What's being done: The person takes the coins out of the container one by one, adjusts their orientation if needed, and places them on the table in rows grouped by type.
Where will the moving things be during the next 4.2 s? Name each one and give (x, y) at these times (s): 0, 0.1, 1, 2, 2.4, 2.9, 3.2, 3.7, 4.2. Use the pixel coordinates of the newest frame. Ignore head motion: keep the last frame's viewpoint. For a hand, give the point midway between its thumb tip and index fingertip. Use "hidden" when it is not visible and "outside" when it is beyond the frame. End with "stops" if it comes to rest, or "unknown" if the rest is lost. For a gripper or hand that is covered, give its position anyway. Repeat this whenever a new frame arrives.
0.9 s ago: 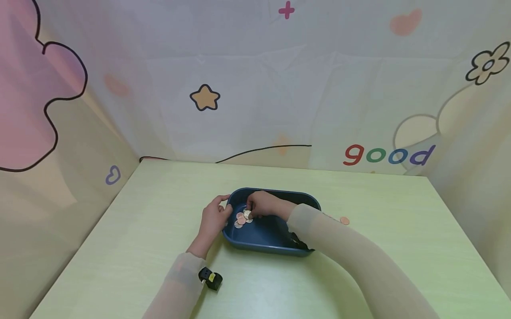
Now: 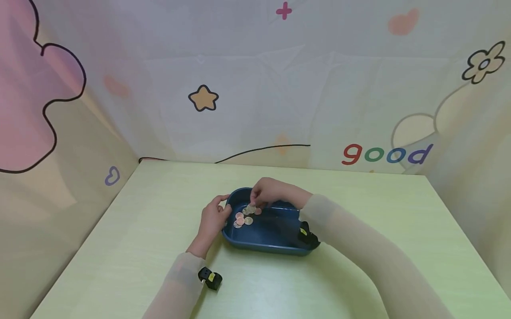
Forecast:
gold coin: (251, 208) (254, 206) (296, 208) (339, 229) (346, 236) (350, 239) stops
right hand: (256, 202) (258, 200) (299, 203) (338, 223) (346, 228) (349, 232) stops

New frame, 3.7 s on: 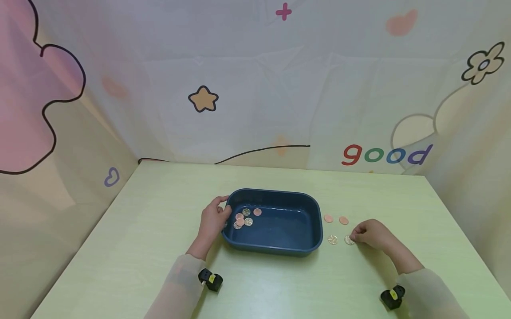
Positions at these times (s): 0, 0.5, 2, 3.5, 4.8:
right hand: (348, 232) (348, 232) (319, 196) (263, 208) (262, 215)

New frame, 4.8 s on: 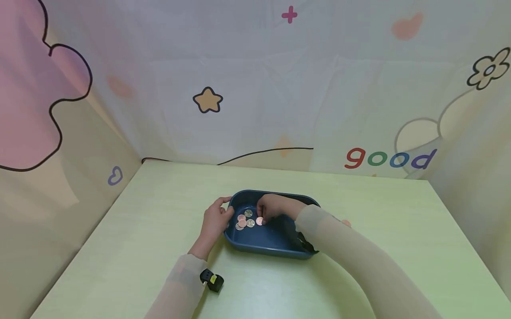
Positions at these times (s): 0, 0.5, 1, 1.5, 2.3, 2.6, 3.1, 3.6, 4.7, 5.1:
copper coin: (259, 221) (263, 224) (265, 208) (288, 205) (335, 205) (349, 210) (362, 221) (365, 224) stops
right hand: (264, 216) (267, 215) (268, 203) (291, 200) (333, 203) (347, 207) (360, 215) (364, 218) (363, 219) (364, 209)

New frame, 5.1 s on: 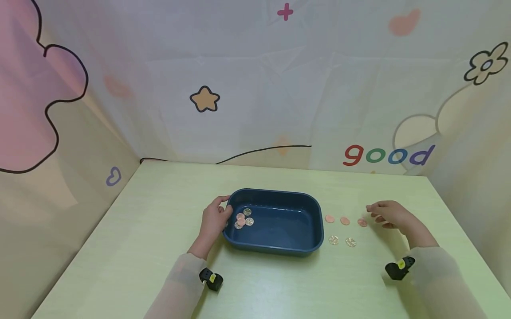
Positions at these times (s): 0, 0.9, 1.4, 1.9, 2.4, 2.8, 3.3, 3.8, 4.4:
gold coin: (249, 222) (249, 222) (249, 222) (249, 222) (249, 222) (249, 222) (249, 220) (255, 221) (263, 200)
right hand: (363, 206) (325, 178) (293, 188) (267, 197) (256, 208) (254, 214) (253, 216) (258, 213) (266, 195)

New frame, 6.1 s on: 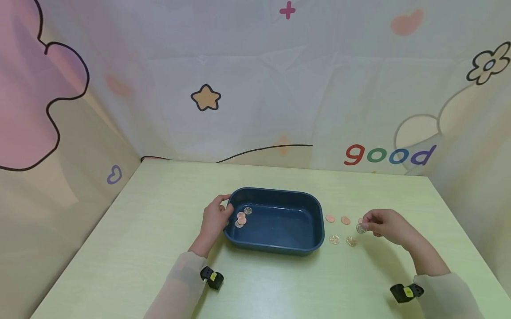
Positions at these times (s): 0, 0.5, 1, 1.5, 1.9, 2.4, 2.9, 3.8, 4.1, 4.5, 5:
gold coin: (362, 228) (371, 240) stops
right hand: (358, 222) (368, 231) (367, 234) (366, 234) (366, 232) (358, 207) (322, 191) (265, 197) (257, 203) (253, 206) (253, 210)

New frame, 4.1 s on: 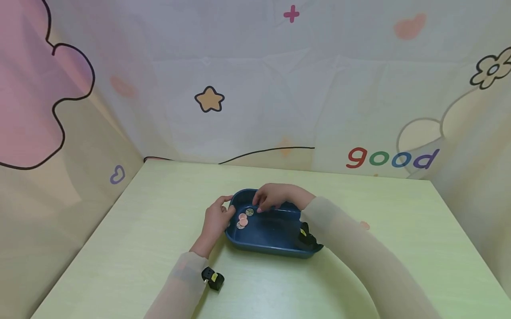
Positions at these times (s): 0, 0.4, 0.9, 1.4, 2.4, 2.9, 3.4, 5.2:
gold coin: (250, 212) (250, 212) (251, 215) (252, 220) (275, 192) (316, 197) (348, 212) (391, 248)
right hand: (259, 205) (255, 207) (255, 212) (256, 214) (278, 188) (315, 194) (346, 207) (386, 240)

